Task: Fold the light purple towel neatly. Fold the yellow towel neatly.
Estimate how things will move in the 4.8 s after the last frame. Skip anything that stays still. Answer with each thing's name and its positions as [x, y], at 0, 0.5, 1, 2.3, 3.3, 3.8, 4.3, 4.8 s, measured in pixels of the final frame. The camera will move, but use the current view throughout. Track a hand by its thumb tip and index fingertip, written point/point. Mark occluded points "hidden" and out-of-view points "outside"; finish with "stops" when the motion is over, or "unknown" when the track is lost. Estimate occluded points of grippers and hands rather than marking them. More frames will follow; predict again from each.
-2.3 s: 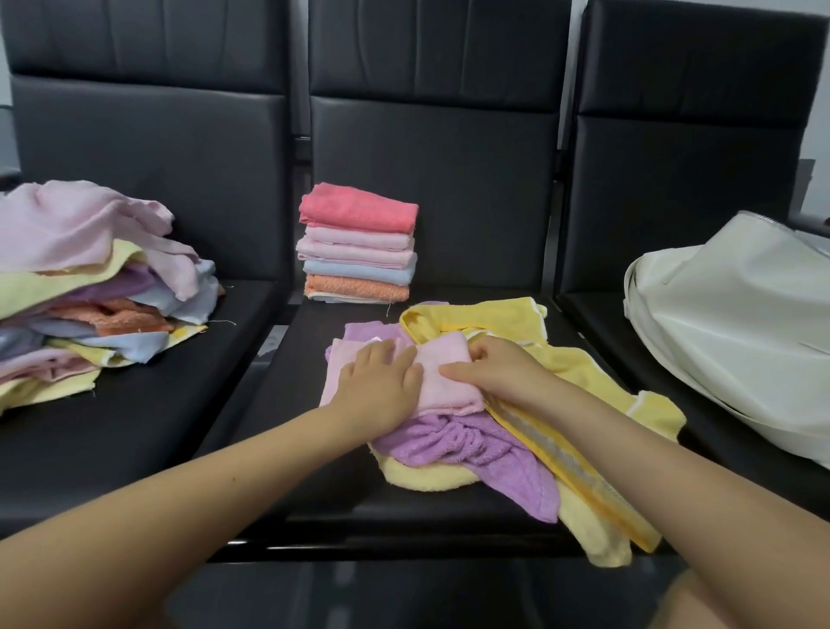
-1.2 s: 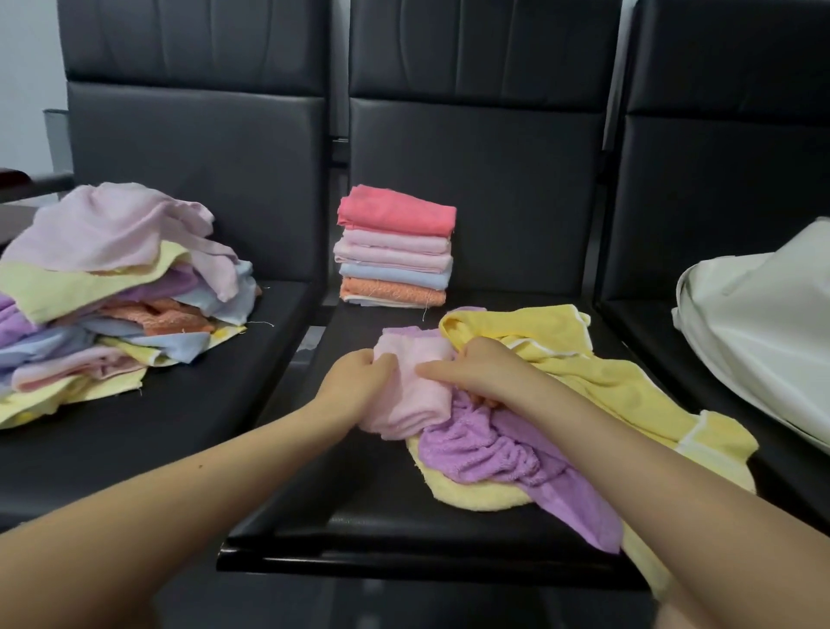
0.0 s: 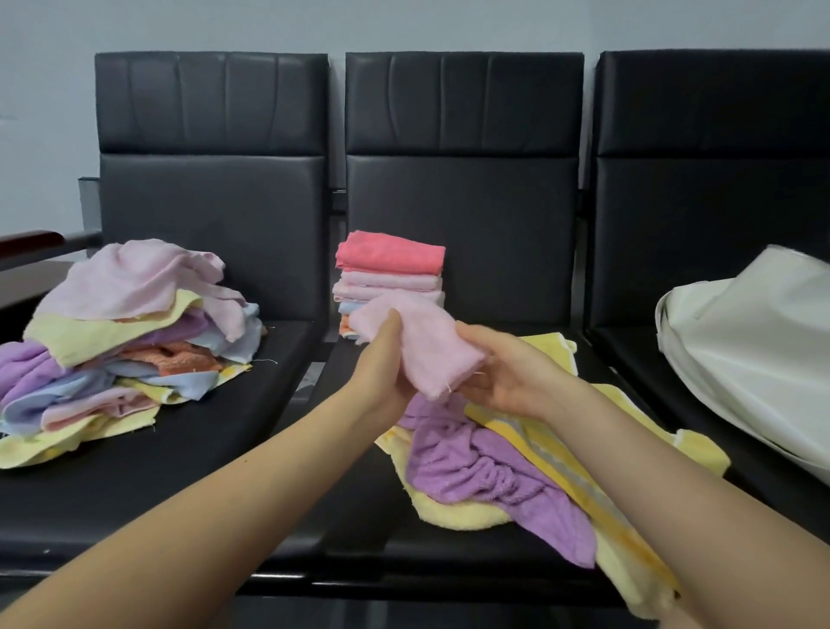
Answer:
small pale pink-lilac towel: [421, 341] [433, 284] [396, 240] [390, 238] stops
yellow towel with patterned border: [558, 447] [558, 447] [558, 447] [525, 386] [491, 413] [477, 439] stops
left hand: [397, 312]/[421, 321] [414, 284]/[410, 284] [377, 242]/[372, 234] [430, 301]/[444, 310] [379, 427]/[362, 448] [424, 363]/[430, 383] [423, 340]/[438, 344] [386, 357]/[385, 378]
right hand: [450, 334]/[443, 346] [461, 292]/[456, 295] [435, 246]/[445, 238] [605, 325]/[599, 312] [641, 373]/[631, 369] [505, 311]/[495, 314] [502, 308]/[494, 314] [603, 367]/[615, 381]

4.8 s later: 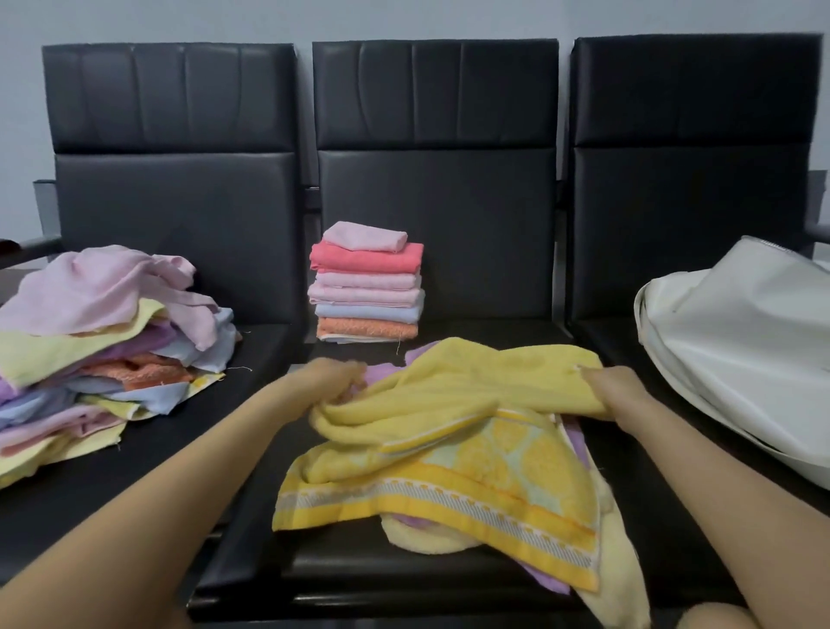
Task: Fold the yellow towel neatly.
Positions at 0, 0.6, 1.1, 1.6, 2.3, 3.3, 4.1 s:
yellow towel with patterned border: [460, 434] [471, 431] [466, 445] [455, 439] [448, 434] [461, 418] [443, 440]
left hand: [361, 362]/[361, 384] [425, 321]/[426, 331] [444, 357]/[435, 385] [437, 351]/[432, 355] [429, 310]/[430, 320] [396, 298]/[397, 282] [422, 381]/[432, 393]
right hand: [582, 363]/[595, 376] [596, 346]/[581, 352] [590, 385]/[588, 383] [548, 363]/[551, 377] [561, 341]/[553, 347] [590, 329]/[588, 316] [455, 469]/[476, 472]

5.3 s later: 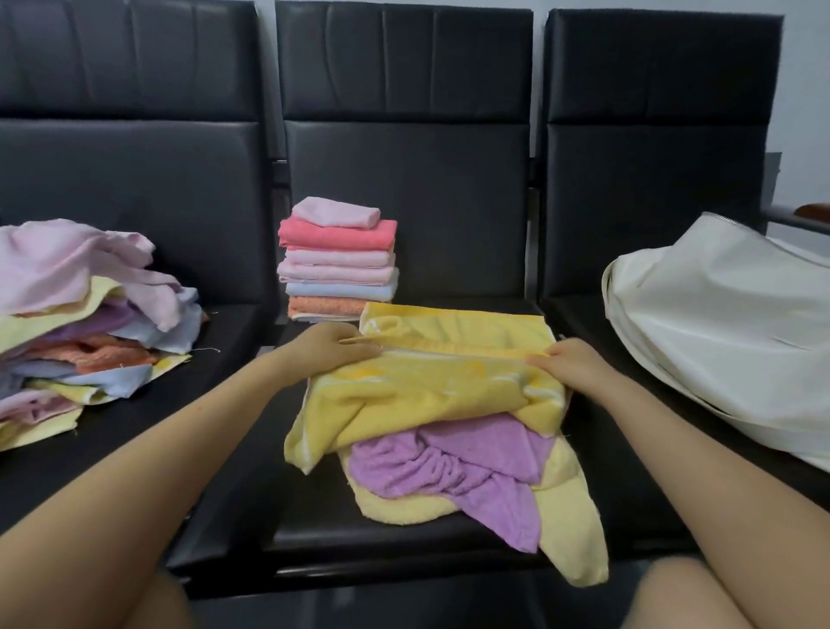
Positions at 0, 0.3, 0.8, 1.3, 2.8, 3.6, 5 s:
yellow towel with patterned border: [434, 379] [431, 376] [437, 374] [449, 433] [449, 407] [444, 406] [432, 429]
left hand: [382, 344]/[370, 355] [366, 330]/[359, 329] [374, 290]/[386, 294] [380, 370]/[378, 370] [416, 307]/[418, 313] [411, 316]/[409, 326] [300, 283]/[300, 291]
right hand: [526, 362]/[549, 375] [515, 346]/[534, 346] [533, 320]/[538, 325] [569, 401]/[580, 410] [569, 388]/[583, 398] [578, 374]/[583, 392] [540, 272]/[551, 285]

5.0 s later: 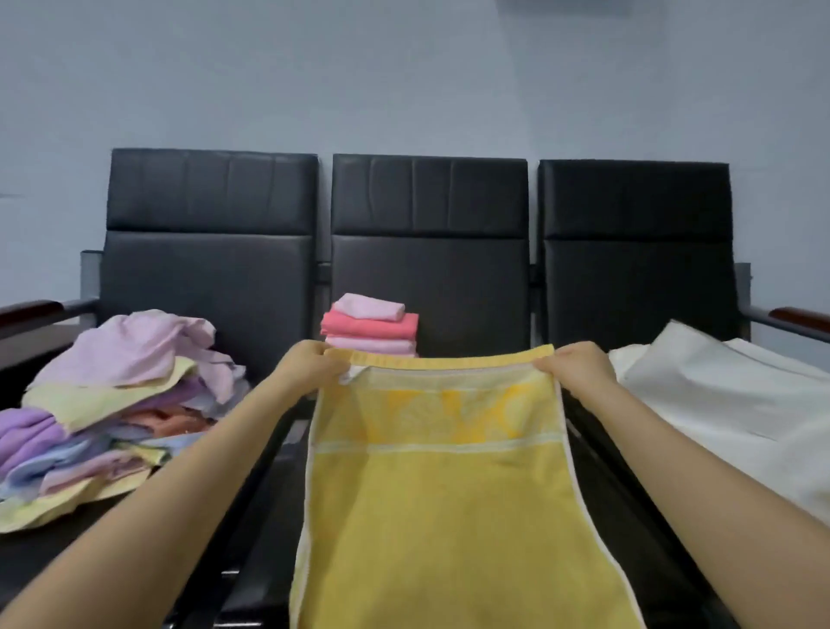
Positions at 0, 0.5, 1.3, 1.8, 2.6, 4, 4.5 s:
yellow towel with patterned border: [447, 499] [434, 498] [405, 489] [429, 484] [423, 484] [447, 495] [440, 478]
left hand: [345, 369]/[344, 375] [338, 384]/[338, 394] [340, 474]/[325, 505] [316, 527]/[309, 533] [322, 551]/[323, 548] [371, 458]/[362, 492] [347, 433]/[345, 448]
right hand: [536, 366]/[546, 377] [492, 389]/[496, 390] [408, 465]/[402, 454] [393, 597]/[399, 548] [397, 555]/[395, 549] [542, 478]/[539, 486] [527, 415]/[532, 419]

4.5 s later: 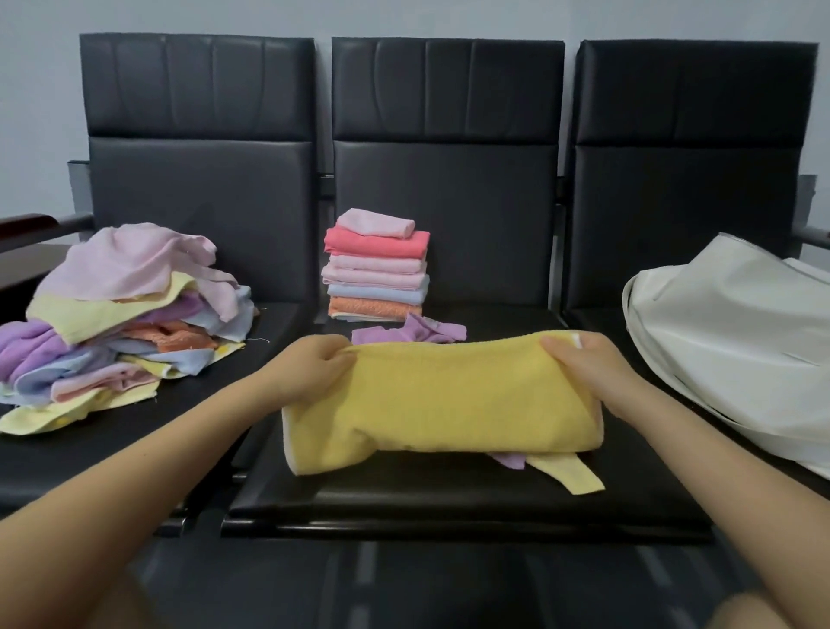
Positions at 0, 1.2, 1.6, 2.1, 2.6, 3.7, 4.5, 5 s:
yellow towel with patterned border: [447, 396] [448, 376] [419, 378] [419, 371] [417, 377] [410, 374] [334, 373] [327, 383]
left hand: [351, 348]/[348, 364] [415, 327]/[426, 326] [469, 374]/[471, 354] [457, 355]/[467, 347] [414, 333]/[401, 311] [393, 345]/[398, 336] [323, 325]/[350, 347] [304, 364]/[294, 386]
right hand: [543, 334]/[549, 338] [525, 357]/[558, 368] [537, 375]/[546, 381] [521, 328]/[536, 322] [439, 349]/[428, 339] [440, 340]/[444, 329] [337, 366]/[326, 348] [316, 372]/[345, 369]

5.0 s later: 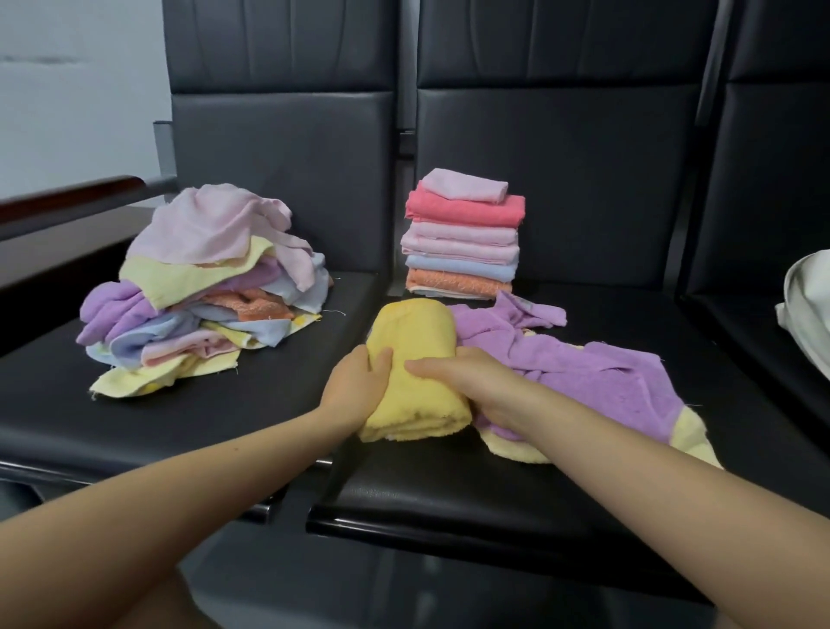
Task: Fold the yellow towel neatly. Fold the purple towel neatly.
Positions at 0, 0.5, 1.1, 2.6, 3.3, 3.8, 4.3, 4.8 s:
yellow towel with patterned border: [415, 370] [477, 312] [510, 244] [467, 181] stops
purple towel: [577, 376] [577, 376] [577, 376] [564, 342] [592, 357] [631, 297] [590, 371] [601, 376]
left hand: [388, 346]/[378, 370] [452, 281]/[479, 300] [479, 212]/[437, 204] [432, 310]/[431, 305] [520, 311]/[509, 334] [453, 246]/[448, 254] [483, 334]/[451, 353] [495, 344]/[485, 352]
right hand: [406, 357]/[433, 354] [489, 301]/[480, 302] [541, 258]/[537, 273] [552, 273]/[536, 277] [621, 326]/[620, 333] [698, 263]/[687, 257] [653, 383]/[667, 403] [649, 340]/[653, 354]

